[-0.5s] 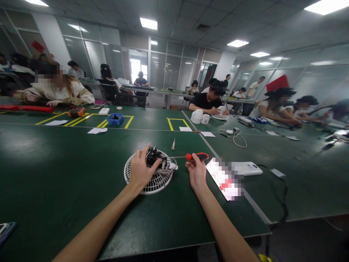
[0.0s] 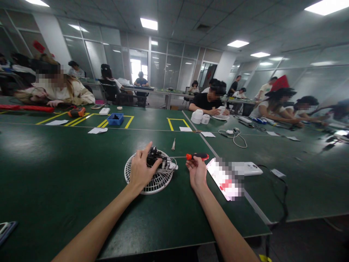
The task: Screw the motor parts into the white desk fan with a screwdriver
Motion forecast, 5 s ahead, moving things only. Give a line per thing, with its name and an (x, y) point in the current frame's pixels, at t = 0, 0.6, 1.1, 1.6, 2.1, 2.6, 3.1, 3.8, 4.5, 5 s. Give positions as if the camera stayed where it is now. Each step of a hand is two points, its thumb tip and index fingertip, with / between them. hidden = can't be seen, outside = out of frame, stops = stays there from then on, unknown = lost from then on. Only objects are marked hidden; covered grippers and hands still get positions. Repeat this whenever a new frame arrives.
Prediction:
left hand: (159, 159)/(150, 142) (160, 160)/(158, 145) (159, 159)/(154, 146) stops

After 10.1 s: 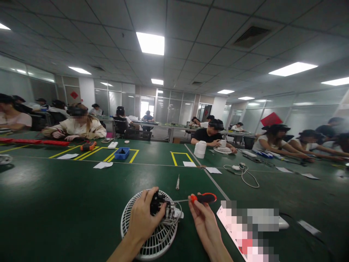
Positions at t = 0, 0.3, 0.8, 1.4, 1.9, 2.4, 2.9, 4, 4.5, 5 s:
right hand: (195, 200)/(199, 195) (194, 197)/(196, 199) (194, 196)/(197, 198) (192, 195)/(195, 198) (191, 200)/(195, 195) (188, 199)/(192, 199) (188, 197)/(192, 200) (191, 196)/(193, 198) (193, 198)/(196, 198) (193, 198)/(198, 197)

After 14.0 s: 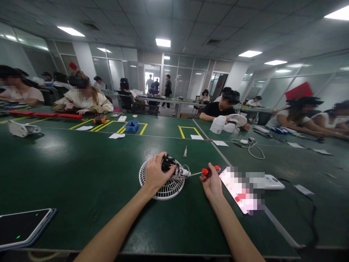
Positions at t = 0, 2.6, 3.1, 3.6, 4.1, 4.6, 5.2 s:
white fan grille with black motor: (162, 175) hidden (65, 173) (65, 173) (65, 173) (68, 171) (120, 164)
orange and black screwdriver: (206, 172) (202, 183) (200, 181) (201, 182) stops
right hand: (207, 161)/(209, 168) (192, 175)/(193, 166) (191, 174)/(193, 165) (191, 174)/(193, 165) (191, 175)/(193, 166) (182, 176)/(179, 166) (167, 182)/(170, 170)

